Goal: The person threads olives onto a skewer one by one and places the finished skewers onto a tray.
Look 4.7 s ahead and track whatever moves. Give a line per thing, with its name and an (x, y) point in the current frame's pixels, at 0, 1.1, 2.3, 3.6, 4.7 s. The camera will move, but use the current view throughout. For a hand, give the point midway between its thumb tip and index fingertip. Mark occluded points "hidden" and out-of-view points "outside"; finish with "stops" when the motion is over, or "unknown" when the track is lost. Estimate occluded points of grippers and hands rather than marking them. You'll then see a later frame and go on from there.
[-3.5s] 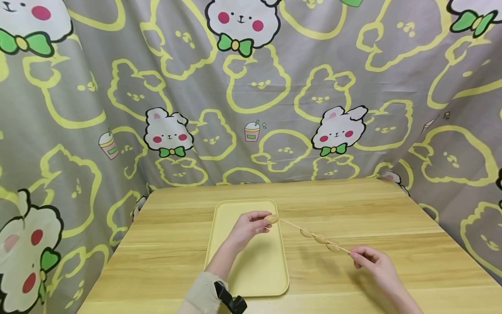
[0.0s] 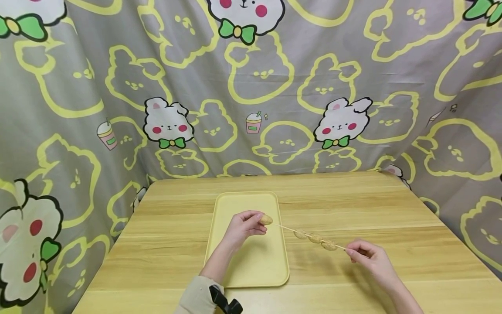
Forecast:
wooden skewer with olives: (315, 239) (310, 239) (304, 238) (283, 244) (272, 220)
yellow-brown olive: (266, 220) (268, 223) (272, 224) (259, 225) (264, 197)
left hand: (265, 218) (266, 223) (270, 225) (255, 224) (212, 244)
right hand: (350, 253) (344, 252) (338, 250) (313, 264) (283, 250)

